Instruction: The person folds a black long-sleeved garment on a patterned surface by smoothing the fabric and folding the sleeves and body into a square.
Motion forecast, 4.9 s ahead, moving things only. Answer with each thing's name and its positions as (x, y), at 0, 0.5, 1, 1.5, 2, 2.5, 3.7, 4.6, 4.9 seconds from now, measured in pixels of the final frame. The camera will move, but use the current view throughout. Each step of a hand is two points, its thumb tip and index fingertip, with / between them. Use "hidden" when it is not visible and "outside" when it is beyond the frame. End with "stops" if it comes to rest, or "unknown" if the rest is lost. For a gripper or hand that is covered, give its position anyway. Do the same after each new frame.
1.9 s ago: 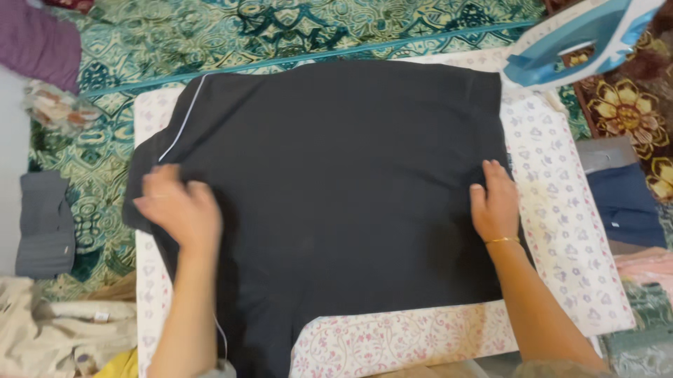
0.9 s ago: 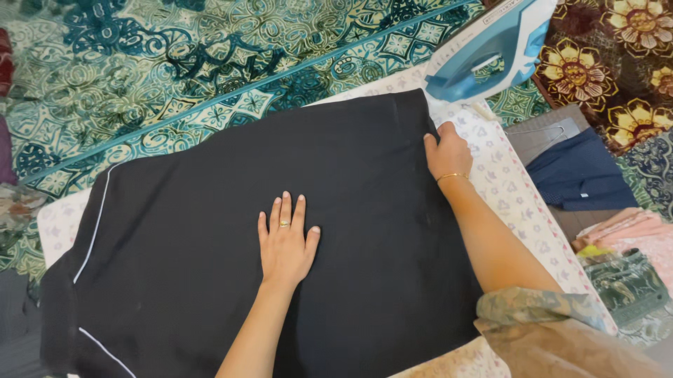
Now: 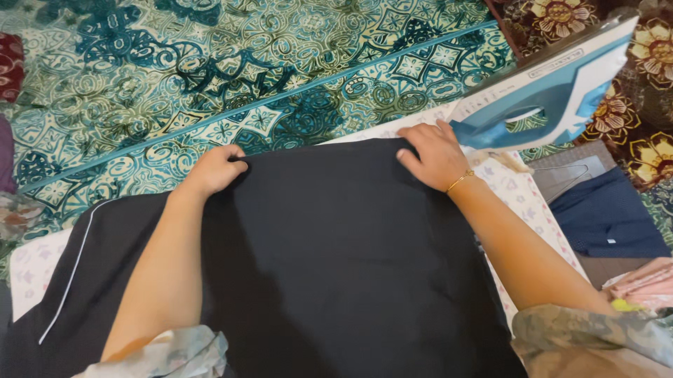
black jacket with white piping: (289, 278) (289, 274) (272, 317) (265, 373) outside (272, 351) (293, 325) outside (275, 367)
left hand: (248, 166)/(248, 161) (234, 155)/(230, 148) (358, 347)/(341, 306) outside outside outside outside outside outside
right hand: (400, 154)/(400, 136) (398, 132)/(402, 123) (508, 308)/(509, 294) outside outside (522, 330)/(524, 319) (482, 211)/(490, 184) outside outside

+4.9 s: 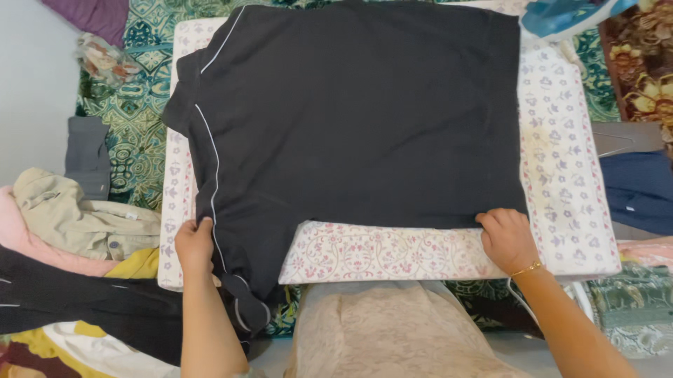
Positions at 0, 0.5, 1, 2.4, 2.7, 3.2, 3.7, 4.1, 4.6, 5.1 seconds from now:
black jacket with white piping: (347, 121) (344, 117) (347, 122) (354, 89) (356, 86) (352, 149) (352, 148) (351, 152) (338, 139) (360, 140)
left hand: (209, 219)/(209, 225) (230, 250)/(221, 261) (205, 270)/(216, 270) (198, 129)/(198, 134) (170, 110)/(171, 138) (188, 232)/(191, 241) (209, 219)/(197, 215) (203, 221)/(194, 220) (180, 203)/(176, 203) (294, 188)/(283, 170)
right hand: (488, 229)/(479, 220) (507, 229)/(508, 219) (522, 224)/(519, 219) (506, 148)/(500, 152) (535, 129)/(542, 129) (543, 213)/(557, 209) (457, 176)/(454, 166) (277, 142)/(269, 117) (287, 1)/outside outside

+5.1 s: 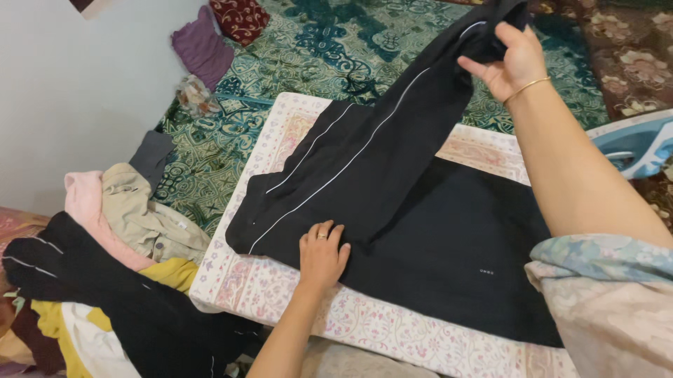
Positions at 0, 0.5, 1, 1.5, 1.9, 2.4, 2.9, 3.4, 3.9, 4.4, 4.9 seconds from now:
black jacket with white piping: (405, 220) (395, 220) (387, 221) (391, 224) (387, 220) (391, 230) (391, 230) (395, 246) (400, 236) (386, 250) (381, 253)
left hand: (347, 243)/(341, 226) (313, 244)/(294, 225) (309, 232)/(305, 233) (302, 230)/(295, 236) (272, 237)/(273, 238) (219, 256)/(215, 246) (313, 179)/(316, 171) (321, 147)/(303, 143) (316, 131)/(311, 124) (280, 206)/(278, 195) (269, 205)/(272, 199)
right hand: (497, 28)/(499, 15) (587, 246)/(592, 255) (554, 307)/(550, 311) (586, 298)/(594, 294) (567, 296)/(569, 281) (472, 265)/(470, 256) (496, 224)/(493, 215) (544, 204)/(544, 185) (564, 202)/(553, 196) (573, 280)/(558, 269) (560, 296)/(549, 287)

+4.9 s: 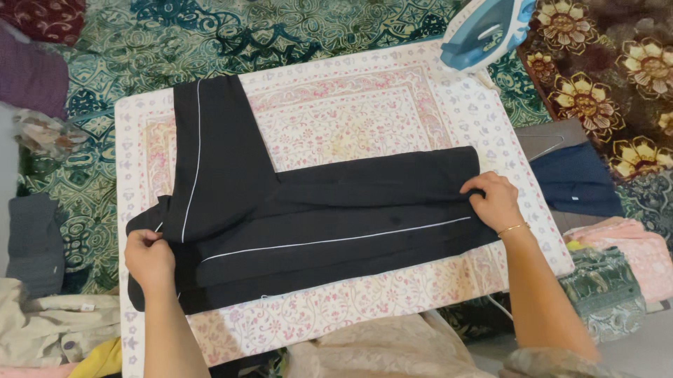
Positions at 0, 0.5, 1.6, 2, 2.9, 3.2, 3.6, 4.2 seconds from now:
left hand: (158, 245)/(156, 237) (179, 236)/(171, 224) (140, 212)/(143, 210) (194, 205)/(209, 207) (200, 188)/(203, 192) (198, 199)/(202, 204) (201, 227)/(203, 235) (247, 223)/(255, 236)
right hand: (475, 195)/(463, 191) (292, 127)/(291, 121) (327, 162)/(284, 159) (372, 220)/(352, 166) (315, 252)/(320, 233) (339, 214)/(345, 208) (334, 251)/(332, 236) (410, 235)/(402, 248)

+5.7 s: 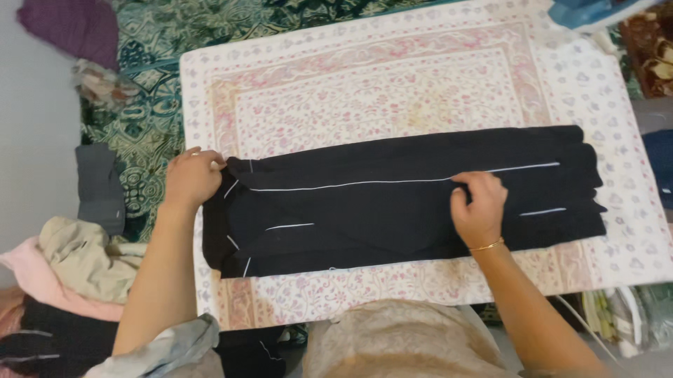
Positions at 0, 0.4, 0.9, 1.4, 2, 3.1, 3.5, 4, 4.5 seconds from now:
black jacket with white piping: (405, 200) (397, 202) (388, 202) (383, 206) (383, 209) (406, 204) (359, 216) (349, 211) (326, 215)
left hand: (217, 168)/(223, 165) (210, 173)/(203, 171) (206, 168)/(209, 165) (207, 175)/(204, 160) (316, 219)/(293, 191) (520, 211)/(507, 173) (373, 196)/(398, 174) (409, 196)/(384, 175) (343, 209)/(314, 182)
right hand: (459, 190)/(453, 180) (330, 213)/(322, 184) (332, 214)/(328, 187) (334, 213)/(330, 183) (393, 209)/(406, 178) (607, 170)/(616, 155) (437, 213)/(436, 163) (489, 183)/(502, 155) (427, 208)/(440, 170)

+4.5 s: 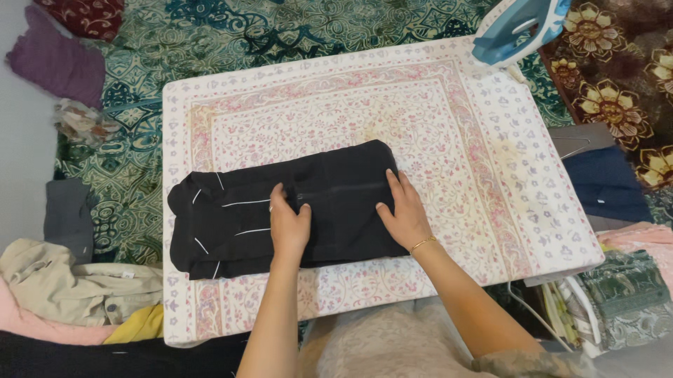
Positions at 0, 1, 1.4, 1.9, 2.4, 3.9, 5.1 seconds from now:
black jacket with white piping: (289, 212) (193, 216) (198, 213) (201, 219) (203, 217) (268, 206) (280, 211)
left hand: (305, 207)/(279, 184) (199, 218)/(219, 195) (207, 257)/(227, 238) (131, 196)/(136, 187) (170, 162)/(160, 174) (192, 257)/(236, 249) (243, 224)/(235, 219)
right hand: (379, 204)/(387, 170) (216, 240)/(204, 207) (212, 231)/(203, 200) (215, 243)/(206, 210) (213, 237)/(203, 203) (246, 262)/(229, 236) (333, 186)/(337, 188)

